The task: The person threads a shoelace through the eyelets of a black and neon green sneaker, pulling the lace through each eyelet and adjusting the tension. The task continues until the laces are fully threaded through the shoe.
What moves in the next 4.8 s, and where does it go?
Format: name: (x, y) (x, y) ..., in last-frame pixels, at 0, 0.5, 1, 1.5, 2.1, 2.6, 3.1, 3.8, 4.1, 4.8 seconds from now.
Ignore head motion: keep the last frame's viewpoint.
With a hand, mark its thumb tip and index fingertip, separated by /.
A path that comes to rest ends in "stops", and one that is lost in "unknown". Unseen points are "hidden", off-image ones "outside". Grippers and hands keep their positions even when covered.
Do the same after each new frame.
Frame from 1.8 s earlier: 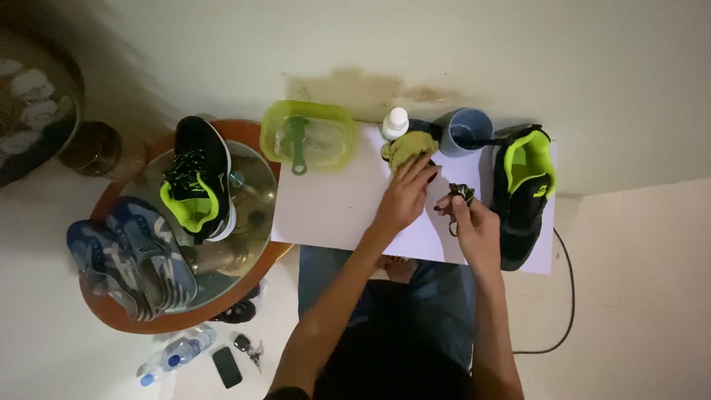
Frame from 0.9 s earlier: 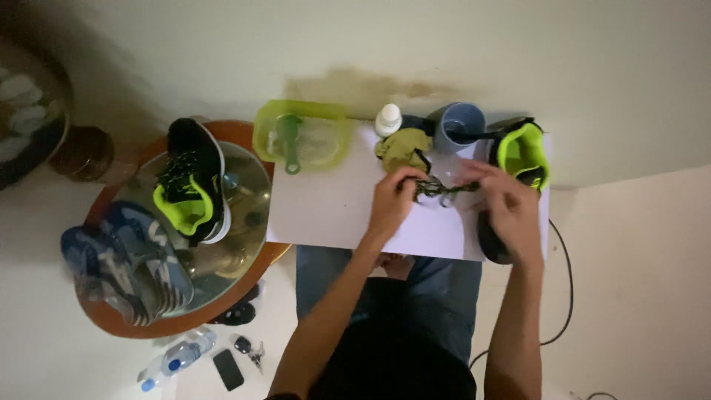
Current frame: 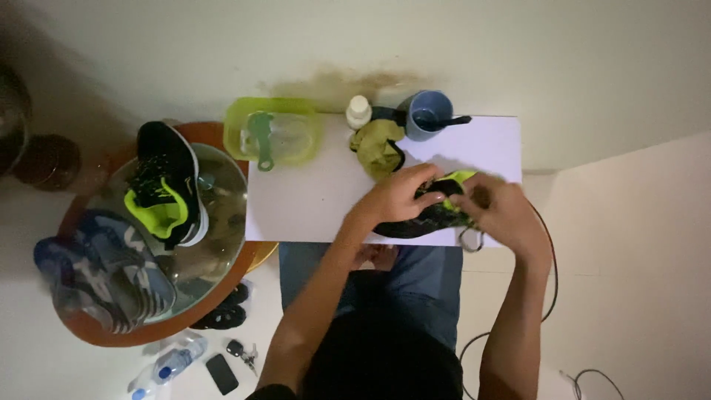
black and neon green sneaker: (431, 207) (406, 230) (413, 215) stops
black and green shoelace: (467, 228) (421, 236) (421, 236) (437, 236) (428, 221) (417, 192) (425, 184) (429, 185) (425, 178) (434, 182)
left hand: (444, 191)/(443, 179) (435, 198)/(440, 182) (412, 229)/(439, 195) (419, 230)/(428, 208) (418, 242)/(411, 225) (421, 193)/(443, 166) (433, 191)/(438, 158) (425, 181)/(442, 172) (407, 171)/(422, 161) (433, 196)/(421, 199)
right hand: (455, 202)/(461, 197) (436, 211)/(427, 208) (431, 212)/(425, 213) (456, 223)/(445, 220) (444, 221)/(433, 214) (435, 188)/(428, 182) (438, 183)/(432, 170) (433, 191)/(433, 169) (441, 179)/(438, 174) (447, 192)/(442, 172)

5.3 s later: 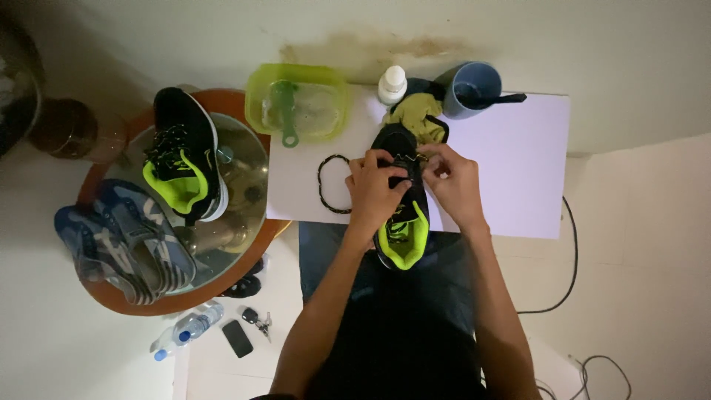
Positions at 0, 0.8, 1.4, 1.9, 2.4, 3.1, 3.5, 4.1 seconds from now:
black and green shoelace: (411, 162) (406, 159) (409, 164) (415, 163) (411, 165) (400, 173) (396, 176) (398, 182)
left hand: (408, 182)/(406, 182) (405, 171)/(406, 176) (402, 175)/(397, 180) (407, 171)/(404, 180) (411, 187)/(398, 195) (398, 185)/(399, 181) stops
right hand: (428, 172)/(420, 151) (416, 166)/(417, 147) (421, 183)/(434, 150) (425, 182)/(436, 152) (425, 178)/(435, 155) (425, 177)/(426, 158) (420, 175)/(417, 160) (407, 188)/(403, 183)

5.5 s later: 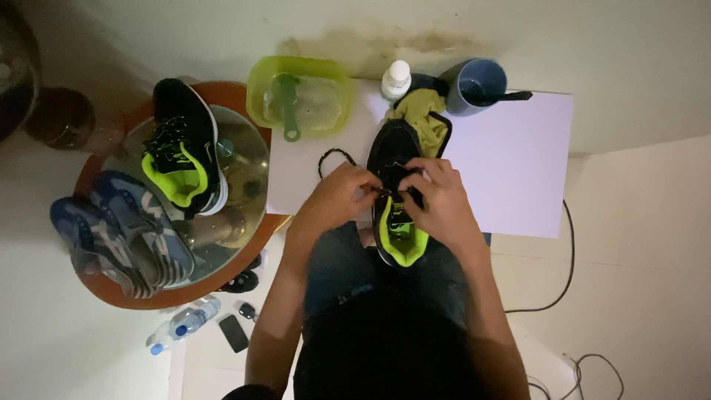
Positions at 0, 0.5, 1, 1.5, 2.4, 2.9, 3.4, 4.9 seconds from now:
black and green shoelace: (382, 189) (373, 173) (384, 173) (397, 164) (405, 160) (413, 159) (421, 156) (437, 168)
left hand: (377, 192)/(380, 185) (365, 154)/(376, 148) (383, 160)/(381, 148) (399, 150)/(400, 163) (394, 155)/(396, 171) (394, 154)/(397, 173) (377, 150)/(382, 170) (381, 163)/(384, 179)
right hand: (406, 192)/(401, 189) (395, 192)/(386, 176) (412, 166)/(411, 159) (413, 163)/(408, 155) (424, 156)/(415, 151) (429, 158)/(422, 150) (472, 148)/(463, 156) (480, 139)/(456, 155)

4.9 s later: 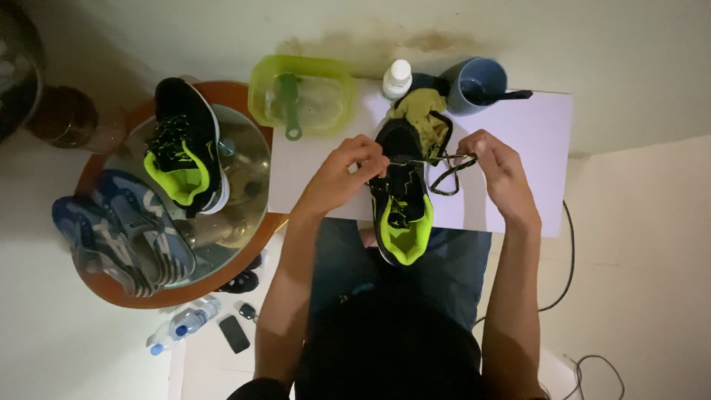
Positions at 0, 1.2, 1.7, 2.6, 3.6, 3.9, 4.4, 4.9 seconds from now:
left hand: (382, 161)/(385, 176) (410, 161)/(416, 179) (395, 170)/(402, 189) (396, 162)/(403, 178) (385, 178)/(389, 189) (385, 184)/(389, 195) (392, 179)/(401, 183) (396, 186)/(402, 189)
right hand: (480, 137)/(456, 153) (427, 156)/(414, 157) (474, 133)/(464, 159) (407, 161)/(408, 167) (470, 149)/(474, 168) (468, 145)/(467, 161) (403, 176)/(401, 188) (408, 174)/(405, 182)

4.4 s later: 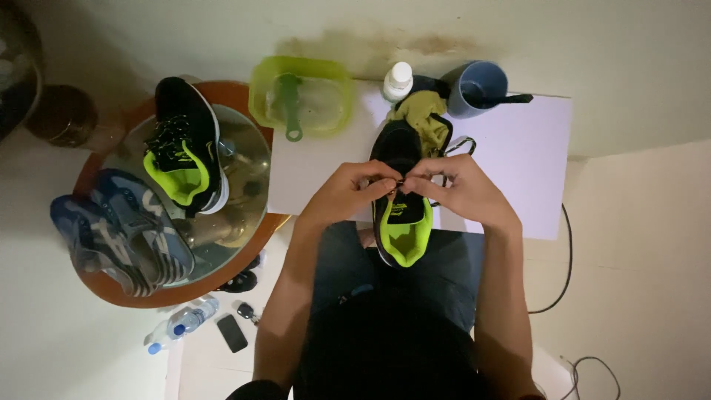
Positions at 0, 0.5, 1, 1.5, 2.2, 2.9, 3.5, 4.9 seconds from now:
black and green shoelace: (433, 169) (432, 169) (427, 175) (424, 175) (450, 154) (467, 158) (466, 153) (481, 151)
left hand: (393, 182)/(402, 185) (397, 189)/(403, 191) (387, 184)/(396, 181) (405, 181)/(413, 180) (348, 157)/(352, 176) (365, 174)/(375, 179) (381, 149)/(385, 159) (380, 146)/(383, 156)
right hand: (404, 179)/(402, 191) (409, 177)/(407, 185) (429, 169)/(431, 181) (423, 172)/(426, 187) (527, 144)/(527, 156) (599, 138)/(596, 152) (543, 137)/(552, 123) (392, 174)/(392, 169)

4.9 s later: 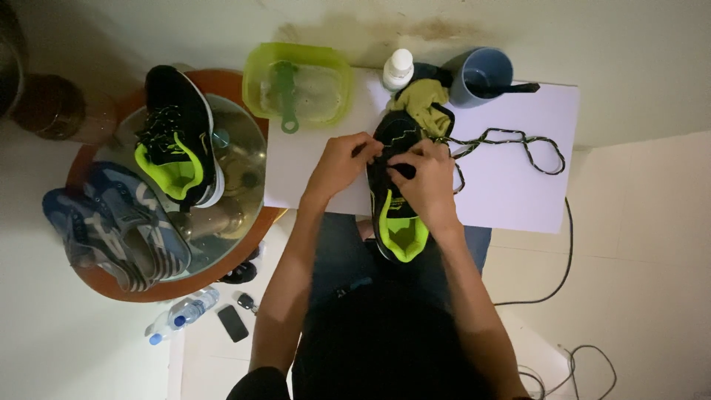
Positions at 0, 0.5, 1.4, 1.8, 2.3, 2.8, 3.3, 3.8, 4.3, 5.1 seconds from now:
left hand: (378, 140)/(382, 150) (380, 143)/(387, 150) (401, 198)/(381, 158) (381, 180)/(379, 168) (379, 171)/(374, 160) (377, 170)/(374, 162) (376, 174)/(365, 157) (379, 174)/(358, 138) (371, 173)/(353, 138) (371, 173)/(355, 138)

